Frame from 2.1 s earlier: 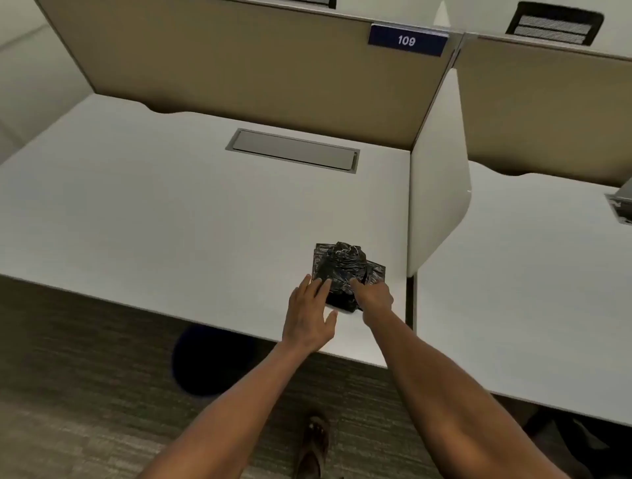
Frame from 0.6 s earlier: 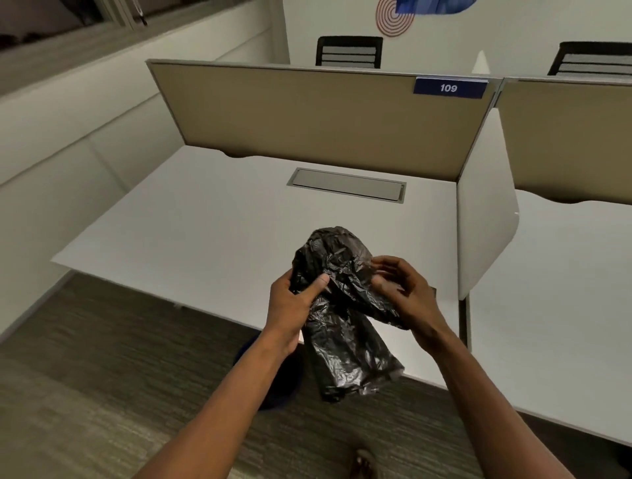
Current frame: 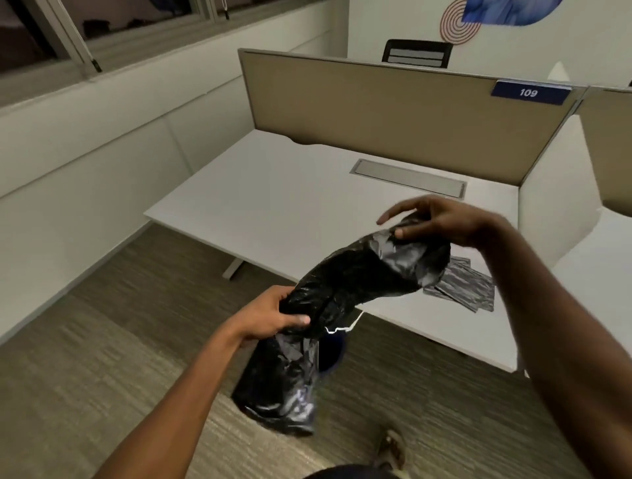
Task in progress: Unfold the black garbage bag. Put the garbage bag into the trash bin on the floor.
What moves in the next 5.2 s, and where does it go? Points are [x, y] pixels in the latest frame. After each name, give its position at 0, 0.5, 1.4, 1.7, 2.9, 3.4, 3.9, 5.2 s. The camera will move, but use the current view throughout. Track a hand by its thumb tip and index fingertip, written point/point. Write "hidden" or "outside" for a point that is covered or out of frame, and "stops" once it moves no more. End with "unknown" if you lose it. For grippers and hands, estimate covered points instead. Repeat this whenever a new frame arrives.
black garbage bag: [321, 306] [239, 383] [215, 438] [226, 419] [235, 349] [281, 387] [287, 362] [309, 366]
left hand: [310, 321]/[314, 307] [231, 335]/[246, 328] [183, 376]/[189, 417] [224, 405]/[223, 375] [203, 413]/[209, 397] [213, 380]/[218, 371] [241, 330]/[247, 346] [272, 347]/[271, 342]
right hand: [394, 234]/[381, 221] [310, 250]/[319, 252] [244, 343]/[235, 340] [233, 330]/[222, 327] [298, 419]/[287, 414] [326, 370]/[330, 358] [337, 320]/[328, 324] [349, 341]/[346, 346]

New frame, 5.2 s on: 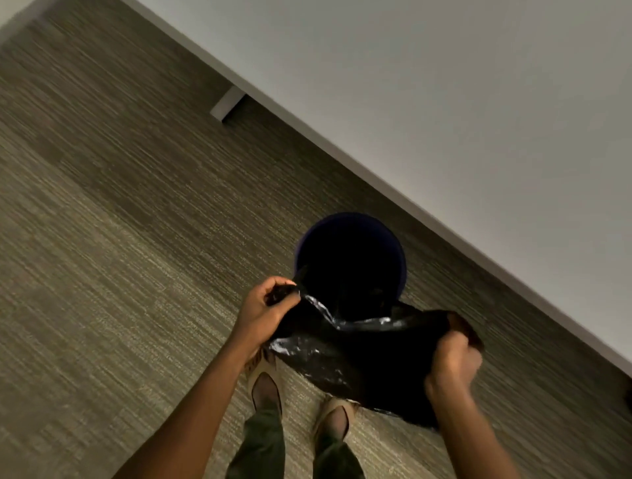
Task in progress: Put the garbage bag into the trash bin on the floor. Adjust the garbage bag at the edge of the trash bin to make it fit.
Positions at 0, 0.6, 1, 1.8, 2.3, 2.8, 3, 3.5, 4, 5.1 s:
black garbage bag: [365, 356] [348, 267] [345, 251] [347, 249] [355, 262] [357, 275] [354, 279] [356, 276] [350, 275] [348, 270]
left hand: [297, 296]/[296, 289] [292, 231]/[292, 234] [297, 219]/[299, 217] [308, 229]/[295, 213] [307, 297]/[322, 288] [305, 325]/[307, 306] [304, 319]/[311, 301] [310, 264]/[309, 253] [322, 239]/[317, 240] [317, 223]/[319, 229]
right hand: [453, 326]/[441, 331] [410, 255]/[399, 255] [393, 230]/[391, 217] [398, 233]/[403, 230] [394, 311]/[395, 299] [385, 330]/[380, 315] [377, 340]/[373, 319] [411, 281]/[413, 276] [395, 252]/[402, 244] [383, 240]/[395, 231]

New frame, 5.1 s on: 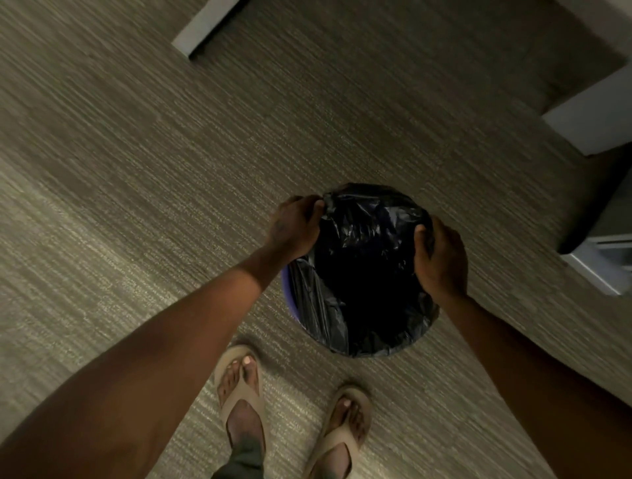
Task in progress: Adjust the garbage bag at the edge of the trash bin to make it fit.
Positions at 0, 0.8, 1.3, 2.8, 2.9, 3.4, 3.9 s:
left hand: [319, 199]/[322, 208] [299, 269]/[271, 220] [299, 264]/[298, 246] [266, 291]/[271, 277] [251, 253]/[250, 238] [330, 236]/[342, 223] [319, 257]/[320, 220]
right hand: [419, 228]/[434, 215] [395, 193]/[397, 205] [371, 195]/[382, 184] [331, 305]/[334, 287] [347, 286]/[352, 267] [388, 299]/[383, 274] [325, 351]/[332, 316]

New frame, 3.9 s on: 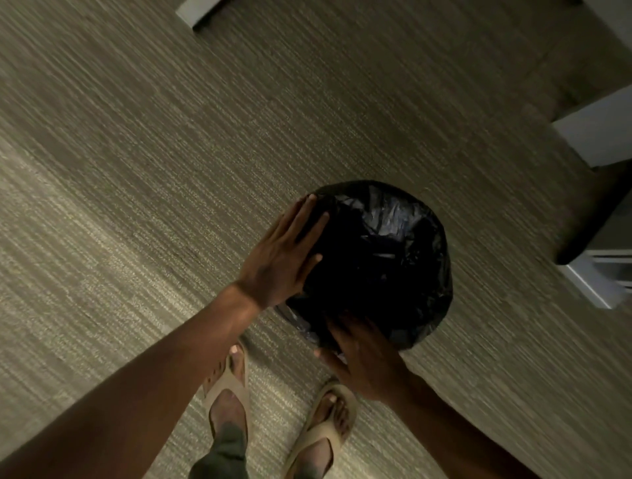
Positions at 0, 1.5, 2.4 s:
black garbage bag: [369, 265] [366, 272] [260, 122]
round blue trash bin: [366, 267] [366, 272] [258, 124]
left hand: [319, 252]/[322, 213] [295, 310]/[279, 310] [200, 188]/[194, 181]
right hand: [318, 350]/[327, 314] [435, 333]/[428, 337] [329, 186]/[322, 184]

